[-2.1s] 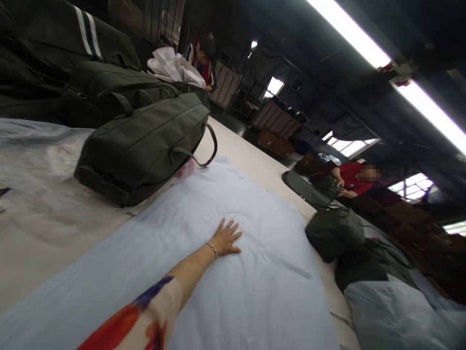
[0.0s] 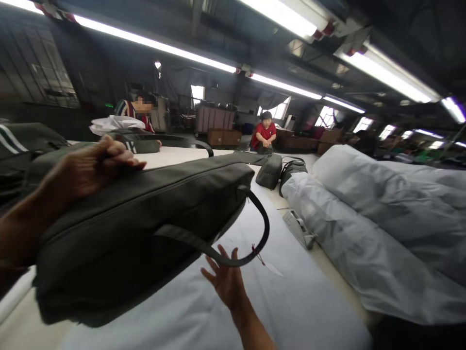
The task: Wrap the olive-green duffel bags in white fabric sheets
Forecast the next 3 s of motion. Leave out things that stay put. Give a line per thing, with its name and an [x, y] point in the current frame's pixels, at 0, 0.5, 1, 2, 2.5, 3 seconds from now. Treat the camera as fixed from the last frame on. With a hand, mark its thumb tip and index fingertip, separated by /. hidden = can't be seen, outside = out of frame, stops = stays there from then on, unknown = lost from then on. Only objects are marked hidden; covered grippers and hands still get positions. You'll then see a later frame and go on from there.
olive-green duffel bag with white stripes: [146, 238] [208, 242] [208, 251] [209, 240] [223, 238] [215, 244]
left hand: [119, 137]/[108, 157] [205, 193]/[202, 199] [208, 197]/[209, 201] [212, 196]/[210, 197] [139, 220]/[144, 218] unknown
right hand: [238, 249]/[220, 245] [246, 254]/[234, 250] [243, 266]/[239, 262] [240, 256]/[235, 254] unknown

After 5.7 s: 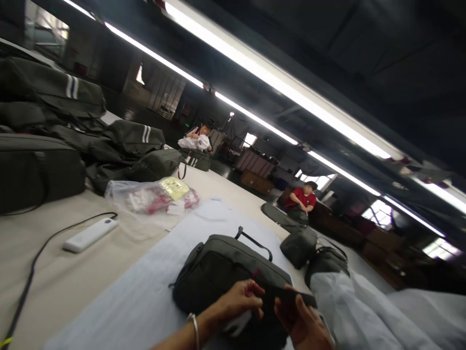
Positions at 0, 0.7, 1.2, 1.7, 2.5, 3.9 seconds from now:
olive-green duffel bag with white stripes: [233, 287] [258, 279] [264, 270] [269, 268] [257, 292] [250, 288]
left hand: [264, 307]/[263, 297] [228, 256]/[228, 257] [262, 236]/[258, 236] [269, 229]/[262, 245] [268, 239]/[263, 243] [260, 253]/[259, 244]

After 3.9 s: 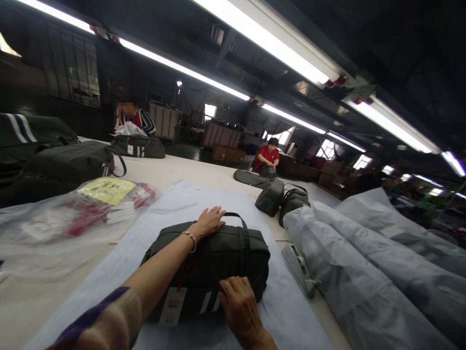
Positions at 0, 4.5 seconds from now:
white fabric sheet: [200, 282] [210, 190]
right hand: [224, 291]/[219, 290] [231, 206]/[230, 205]

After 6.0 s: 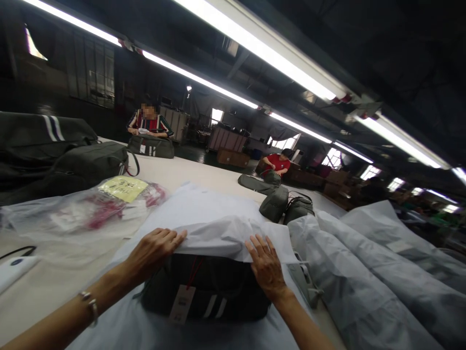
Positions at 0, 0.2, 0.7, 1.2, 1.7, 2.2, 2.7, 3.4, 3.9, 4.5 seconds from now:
olive-green duffel bag with white stripes: [208, 285] [208, 285] [208, 285] [218, 278] [227, 275] [218, 278] [207, 280] [212, 274] stops
white fabric sheet: [215, 238] [215, 237] [210, 262] [205, 254] [213, 239] [228, 232] [210, 260] [206, 263] [215, 265] [218, 267]
left hand: [169, 240]/[186, 234] [167, 239]/[185, 232] [143, 269]/[169, 267] [257, 319]/[272, 295] [263, 250]/[257, 238] unknown
right hand: [257, 256]/[245, 242] [257, 248]/[250, 246] [259, 292]/[249, 294] [265, 226]/[263, 225] [264, 210]/[260, 209] [265, 240]/[257, 237] [266, 285]/[253, 281] [254, 304]/[244, 299] [251, 299]/[244, 295] [301, 275]/[309, 272]

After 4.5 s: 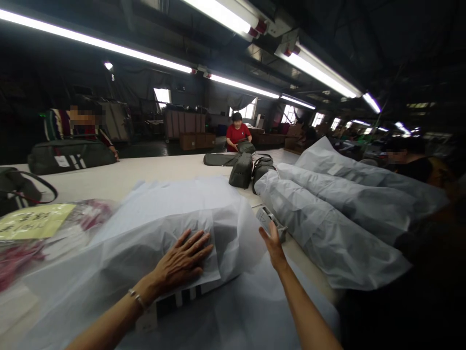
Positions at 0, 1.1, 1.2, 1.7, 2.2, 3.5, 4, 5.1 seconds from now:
white fabric sheet: [171, 262] [171, 266] [171, 266] [166, 298] [160, 322] [156, 346] [152, 349] [157, 344]
right hand: [261, 228]/[270, 221] [271, 246]/[273, 243] [285, 254]/[288, 252] outside outside outside outside outside

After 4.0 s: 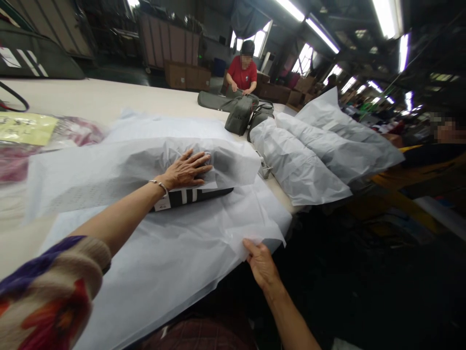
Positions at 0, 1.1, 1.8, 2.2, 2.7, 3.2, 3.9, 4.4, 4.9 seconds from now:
white fabric sheet: [167, 214] [170, 214] [170, 216] [165, 215] [162, 214] [163, 198] [156, 189] [146, 192] [160, 174]
right hand: [245, 238]/[244, 236] [237, 254]/[238, 252] [232, 257]/[238, 259] [236, 252]/[236, 257] [235, 246]/[235, 246] [224, 172]/[223, 181] [203, 148]/[206, 156] [205, 151]/[207, 154] [207, 149]/[208, 153]

